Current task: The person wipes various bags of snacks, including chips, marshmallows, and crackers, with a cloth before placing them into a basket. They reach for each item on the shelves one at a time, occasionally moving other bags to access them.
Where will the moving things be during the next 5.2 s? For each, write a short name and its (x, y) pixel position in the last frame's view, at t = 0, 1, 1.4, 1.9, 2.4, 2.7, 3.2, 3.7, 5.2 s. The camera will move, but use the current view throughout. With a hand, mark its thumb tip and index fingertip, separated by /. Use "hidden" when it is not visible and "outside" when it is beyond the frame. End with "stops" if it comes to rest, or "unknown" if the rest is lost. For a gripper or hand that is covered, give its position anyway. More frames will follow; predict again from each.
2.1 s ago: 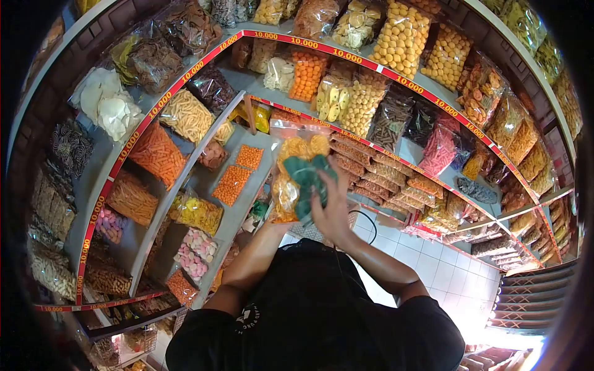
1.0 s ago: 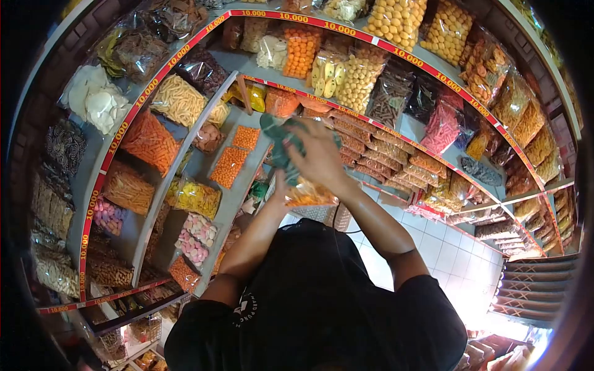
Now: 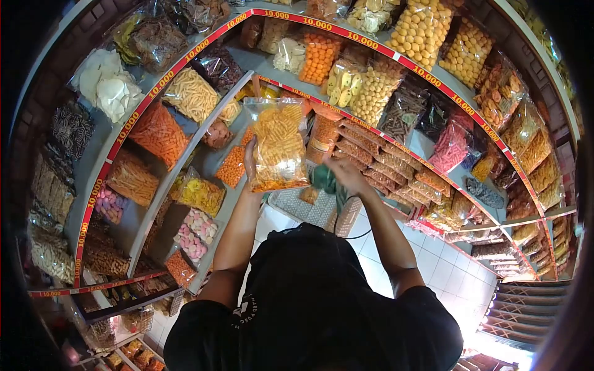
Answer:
green checked cloth: (324, 178) (289, 130) (271, 71) (242, 52) (237, 51) (250, 61) (312, 186) (312, 211) (334, 151)
clear bag of golden lattice chips: (278, 146) (271, 97) (268, 45) (250, 32) (247, 35) hidden hidden hidden hidden
clear bag of round golden crackers: (309, 195) (309, 195) (309, 195) (309, 195) (309, 195) (309, 195) (309, 195) (309, 195) (284, 156)
left hand: (251, 135)/(279, 127) (255, 89)/(260, 94) (240, 84)/(238, 81) (245, 95)/(242, 93) (247, 93)/(244, 93) (244, 96)/(243, 96) (287, 180)/(288, 179) (278, 217)/(278, 218) (250, 145)/(280, 137)
right hand: (324, 157)/(327, 174) (277, 109)/(283, 112) (268, 55)/(273, 58) (238, 43)/(246, 42) (239, 39)/(252, 40) (255, 44)/(261, 50) (313, 175)/(312, 178) (313, 202)/(317, 206) (343, 137)/(344, 139)

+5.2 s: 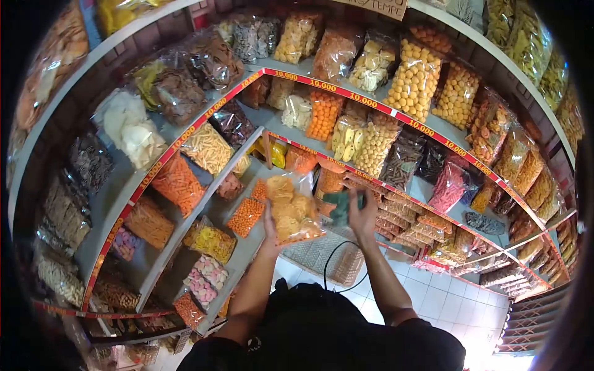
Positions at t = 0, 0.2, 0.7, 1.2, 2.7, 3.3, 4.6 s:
green checked cloth: (342, 206) (300, 209) (298, 218) (305, 230) (333, 242) (327, 271) (345, 237)
clear bag of round golden crackers: (293, 209) (300, 173) (302, 167) (310, 176) (328, 236) (316, 214) (321, 225)
left hand: (267, 201)/(293, 194) (280, 195)/(307, 186) (280, 193)/(311, 184) (291, 200)/(313, 193) (326, 232)/(340, 229) (301, 220)/(324, 213) (316, 226)/(318, 223)
right hand: (349, 194)/(350, 194) (302, 202)/(307, 190) (299, 235)/(289, 219) (301, 246)/(292, 232) (337, 247)/(336, 231) (333, 277)/(326, 262) (341, 246)/(345, 230)

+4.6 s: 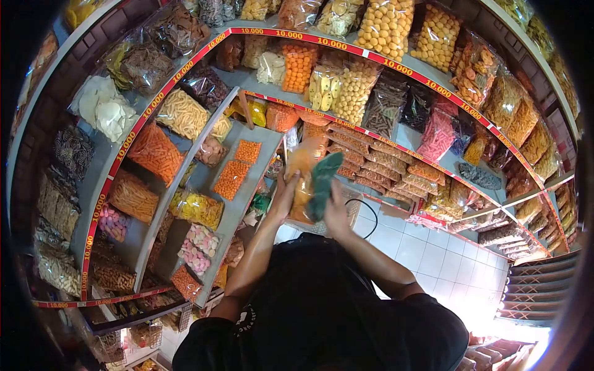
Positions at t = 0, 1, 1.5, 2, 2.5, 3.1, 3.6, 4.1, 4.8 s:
green checked cloth: (323, 184) (274, 212) (275, 206) (277, 196) (286, 168) (298, 172) (329, 220) (330, 203) (308, 190)
clear bag of round golden crackers: (303, 176) (279, 162) (283, 159) (291, 157) (279, 182) (276, 175) (275, 173) (268, 167) (268, 179)
left hand: (290, 173)/(295, 172) (271, 171)/(288, 158) (267, 167)/(285, 152) (268, 163)/(288, 154) (253, 163)/(280, 153) (252, 164)/(275, 153) (242, 166)/(278, 151) (238, 155)/(273, 142) (238, 165)/(264, 155)
right hand: (319, 194)/(322, 176) (282, 229)/(265, 221) (280, 214)/(269, 199) (277, 203)/(268, 189) (298, 171)/(297, 159) (307, 174)/(306, 164) (317, 200)/(324, 207) (319, 192)/(318, 186) (294, 161)/(295, 167)

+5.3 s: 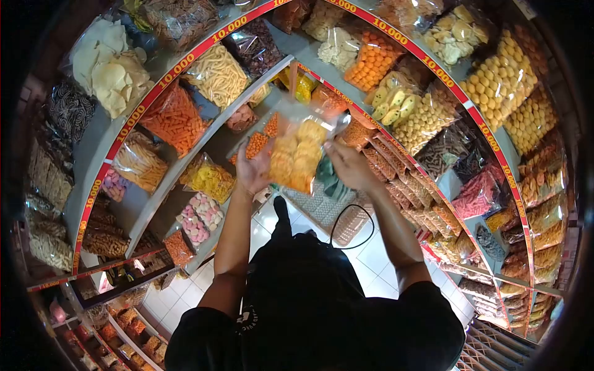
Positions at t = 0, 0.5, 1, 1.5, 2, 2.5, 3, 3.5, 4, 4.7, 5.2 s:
green checked cloth: (331, 178) (319, 60) (295, 48) (286, 46) (295, 97) (305, 134) (309, 159) (283, 179) (265, 173) hidden hidden
clear bag of round golden crackers: (299, 150) (305, 32) (298, 27) (291, 22) (286, 18) (286, 18) (286, 18) (286, 18) (286, 18) hidden hidden
left hand: (247, 139)/(280, 138) (239, 108)/(253, 106) (246, 111)/(259, 115) (241, 121)/(253, 125) (266, 116)/(283, 119) (303, 142)/(309, 134) (307, 173)/(308, 166) (282, 172)/(286, 171) (273, 172)/(262, 163) (399, 239)/(397, 241) (424, 307)/(422, 306)
right hand: (327, 146)/(325, 150) (317, 31)/(318, 34) (290, 21)/(292, 12) (283, 19)/(287, 18) (320, 62)/(312, 66) (313, 133)/(321, 125) (314, 168)/(317, 166) (281, 194)/(285, 179) (301, 188)/(306, 187) (411, 248)/(405, 242) (431, 318)/(426, 312)

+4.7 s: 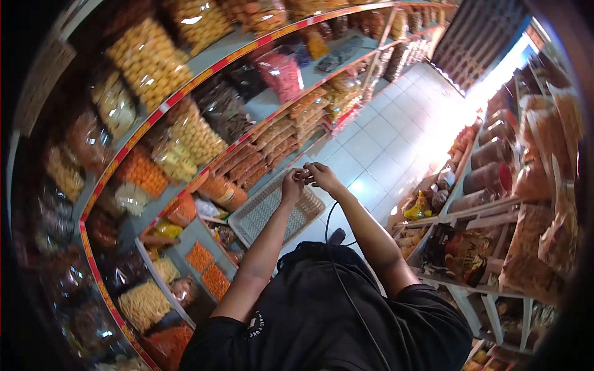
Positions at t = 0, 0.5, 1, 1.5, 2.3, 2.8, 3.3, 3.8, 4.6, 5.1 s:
grey fluffy duster: (340, 54) (340, 54) (340, 54) (340, 51) (329, 56) (284, 133) (220, 251) (134, 229) (141, 221) (150, 205)
left hand: (303, 171)/(305, 172) (387, 141)/(385, 142) (369, 80)/(366, 79) (333, 67)/(325, 59) (331, 87)/(323, 77) (319, 162)/(300, 169) (292, 240)/(278, 251) (262, 293)/(260, 296) (277, 302)/(279, 303) (280, 300)/(279, 301)
right hand: (307, 164)/(303, 168) (398, 135)/(392, 139) (415, 109)/(408, 114) (394, 72)/(389, 79) (326, 66)/(323, 70) (304, 160)/(295, 150) (258, 249)/(243, 232) (159, 221)/(150, 203) (159, 209)/(151, 198) (232, 260)/(228, 256)

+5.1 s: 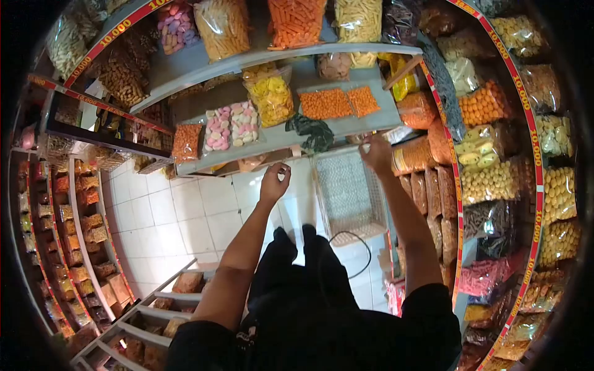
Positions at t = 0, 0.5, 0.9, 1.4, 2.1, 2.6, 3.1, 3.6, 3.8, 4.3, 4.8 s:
clear bag of bright yellow chips: (271, 96) (271, 96) (271, 96) (271, 96) (270, 99) (285, 152) (356, 190) (351, 181) (344, 182) (333, 184) (330, 179)
left hand: (288, 171)/(287, 168) (281, 144)/(277, 139) (284, 147)/(276, 144) (284, 147)/(276, 141) (272, 105)/(248, 86) (271, 152)/(271, 132) (354, 196)/(351, 168) (346, 184)/(348, 174) (339, 179)/(342, 178) (331, 174)/(332, 175) (329, 175)/(328, 159)
right hand: (361, 145)/(366, 142) (341, 132)/(342, 125) (340, 134)/(340, 130) (342, 128)/(343, 125) (274, 102)/(284, 80) (294, 157)/(302, 118) (361, 198)/(377, 181) (351, 190)/(369, 172) (345, 187)/(360, 171) (334, 185)/(344, 172) (328, 179)/(340, 171)

